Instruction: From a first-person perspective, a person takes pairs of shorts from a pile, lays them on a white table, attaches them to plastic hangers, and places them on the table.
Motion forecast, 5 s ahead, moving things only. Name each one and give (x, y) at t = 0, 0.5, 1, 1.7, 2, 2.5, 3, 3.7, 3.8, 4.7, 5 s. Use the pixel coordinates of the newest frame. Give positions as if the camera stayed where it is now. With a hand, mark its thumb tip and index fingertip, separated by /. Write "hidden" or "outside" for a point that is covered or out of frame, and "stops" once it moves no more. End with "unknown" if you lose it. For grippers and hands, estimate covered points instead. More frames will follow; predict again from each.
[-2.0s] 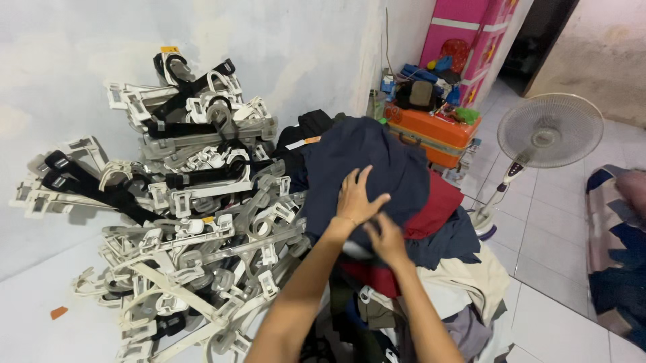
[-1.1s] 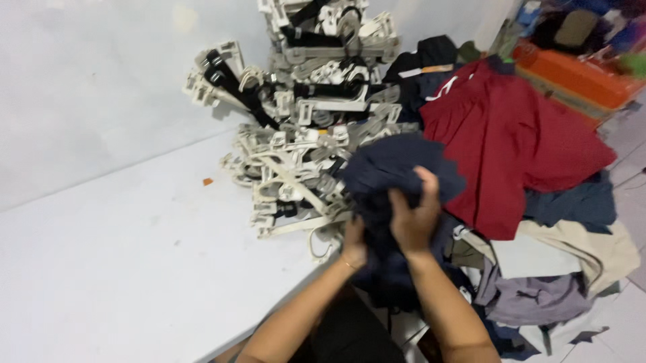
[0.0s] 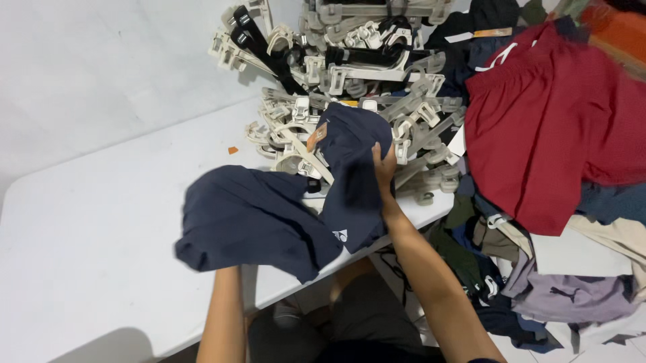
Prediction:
plain navy shorts: (252, 222) (261, 250) (247, 251) (241, 269) (261, 258) (244, 257) (235, 232) (222, 250) (220, 251) (196, 239) (201, 238)
navy shorts with white logo: (355, 176) (490, 97) (434, 130) (434, 130) (434, 130) hidden hidden hidden hidden hidden hidden
left hand: (270, 223)/(261, 230) (230, 229)/(220, 226) (177, 262)/(186, 265) (201, 248)/(166, 227) (222, 252)/(218, 238) (214, 209)/(191, 201) (128, 242)/(109, 235) (176, 246)/(155, 234) (210, 272)/(198, 255) (214, 307)/(186, 262) (192, 265)/(189, 261)
right hand: (378, 150)/(379, 145) (564, 7)/(561, 9) (438, 110)/(444, 104) (238, 241)/(220, 216) (285, 233)/(275, 215) (245, 208)/(254, 191) (257, 164)/(257, 146) (224, 208)/(226, 194) (234, 252)/(231, 235) (258, 249)/(246, 228) (262, 239)/(252, 230)

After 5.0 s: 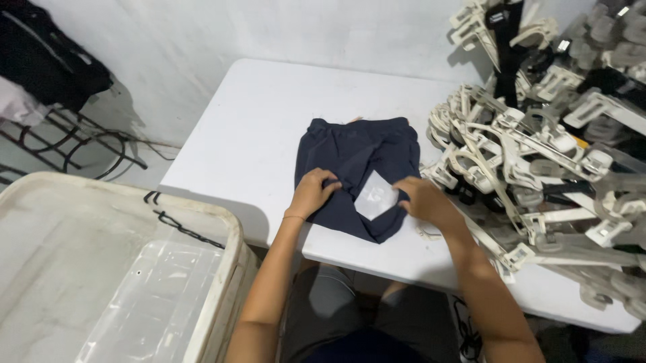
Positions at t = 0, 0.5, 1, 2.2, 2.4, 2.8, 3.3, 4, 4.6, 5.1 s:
plain navy shorts: (356, 173) (355, 174) (357, 176) (355, 176) (355, 184) (358, 182) (361, 184) (364, 193) (365, 194) (364, 199)
left hand: (339, 191)/(339, 186) (312, 158)/(303, 156) (334, 208)/(331, 202) (343, 211)/(338, 206) (342, 222)/(337, 211) (344, 219)/(337, 217) (344, 220)/(341, 217) (347, 240)/(352, 233) (321, 182)/(313, 166) (327, 127)/(313, 138)
right hand: (401, 207)/(397, 194) (407, 218)/(405, 215) (404, 190)/(401, 184) (369, 216)/(367, 213) (369, 218)/(366, 214) (369, 216)/(368, 213) (370, 212)/(370, 211) (400, 181)/(397, 181) (404, 168)/(406, 163) (387, 135)/(409, 123)

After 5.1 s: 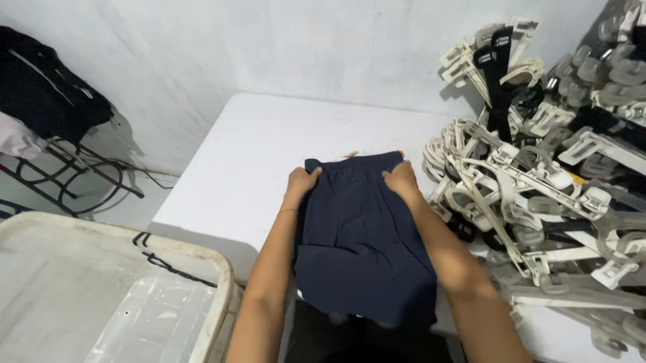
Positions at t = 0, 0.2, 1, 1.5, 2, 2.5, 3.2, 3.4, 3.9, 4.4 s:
plain navy shorts: (361, 237) (359, 227) (357, 227) (354, 230) (358, 228) (356, 234) (357, 231) (361, 232) (354, 232) (362, 260)
left hand: (323, 165)/(309, 175) (308, 150)/(301, 150) (327, 211)/(325, 207) (353, 294)/(355, 278) (333, 276)/(337, 249) (310, 253)/(308, 249) (300, 260)/(294, 249) (311, 188)/(299, 189) (311, 164)/(292, 169) (300, 222)/(306, 223)
right hand: (383, 172)/(405, 159) (400, 162)/(407, 156) (323, 308)/(326, 294) (384, 275)/(381, 272) (400, 319)/(400, 288) (424, 276)/(421, 267) (397, 269)/(395, 265) (376, 183)/(377, 178) (380, 162)/(383, 158) (408, 234)/(399, 228)

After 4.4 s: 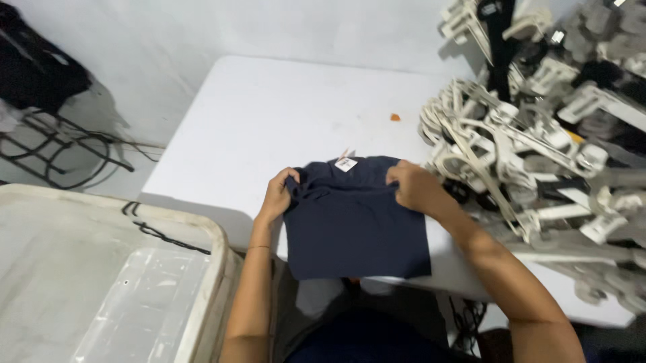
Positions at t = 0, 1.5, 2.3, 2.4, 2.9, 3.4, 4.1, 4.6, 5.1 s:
plain navy shorts: (356, 220) (355, 225) (343, 229) (340, 229) (344, 229) (352, 225) (340, 228) stops
white plastic clip hanger: hidden (389, 183) (363, 186) (356, 184) (354, 159) (355, 164) (365, 187) (358, 182) (357, 181)
left hand: (293, 185)/(298, 185) (307, 191)/(301, 174) (302, 185)/(300, 175) (304, 190)/(302, 175) (301, 191)/(309, 183) (293, 185)/(295, 189) (294, 194)/(288, 184) (286, 192)/(284, 183) (283, 185)/(284, 177)
right hand: (402, 193)/(394, 187) (424, 207)/(417, 203) (304, 179)/(312, 167) (291, 179)/(298, 166) (428, 149)/(387, 149) (436, 137)/(421, 127) (297, 171)/(302, 168) (288, 174)/(290, 171) (283, 177)/(288, 174)

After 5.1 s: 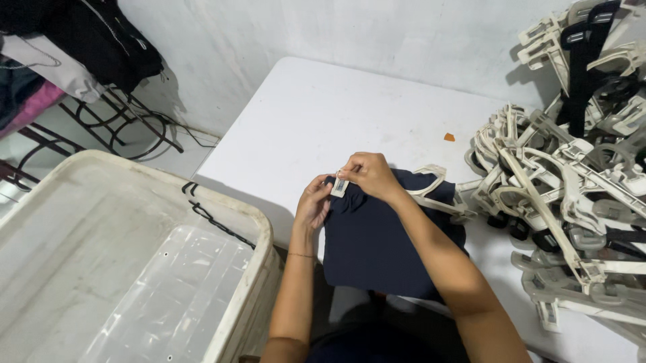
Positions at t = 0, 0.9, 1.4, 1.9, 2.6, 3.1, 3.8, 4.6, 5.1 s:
plain navy shorts: (382, 240) (407, 245) (407, 244) (407, 244) (409, 244) (409, 245) (307, 165) (296, 140) (298, 137)
white plastic clip hanger: (412, 197) (395, 196) (383, 172) (386, 170) (393, 172) (390, 175) (304, 72) (316, 75) (320, 85)
left hand: (333, 189)/(334, 181) (373, 190)/(364, 180) (454, 177)/(455, 169) (459, 166)/(460, 161) (467, 181)/(467, 176) (452, 190)/(453, 169) (343, 199)/(321, 200) (321, 197)/(296, 181) (256, 173)/(231, 189)
right hand: (338, 181)/(343, 180) (450, 236)/(461, 215) (437, 237)/(440, 216) (438, 210)/(444, 198) (460, 201)/(469, 197) (442, 193)/(448, 182) (368, 81)/(372, 75) (356, 84)/(353, 91) (319, 116)/(323, 107)

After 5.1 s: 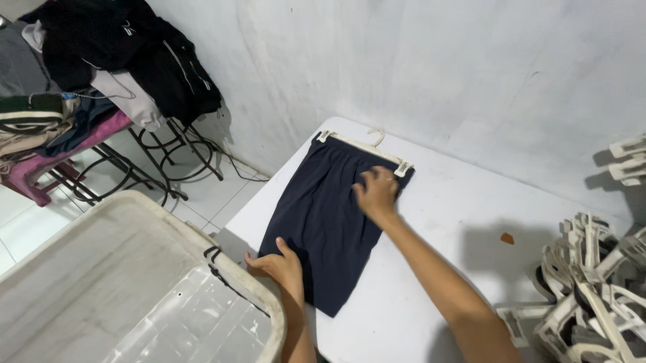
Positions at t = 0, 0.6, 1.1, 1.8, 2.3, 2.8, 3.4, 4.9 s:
plain navy shorts: (331, 217) (336, 218) (330, 218) (320, 225) (322, 233) stops
left hand: (280, 247)/(251, 260) (308, 234)/(284, 224) (288, 223)/(282, 212) (255, 257)/(241, 244) (262, 237)/(262, 222) (415, 256)/(404, 232) (498, 292)/(475, 265) outside
right hand: (357, 193)/(363, 184) (324, 272)/(326, 250) (325, 299)/(327, 290) (335, 279)/(336, 246) (358, 215)/(371, 193) (435, 243)/(443, 218) outside outside

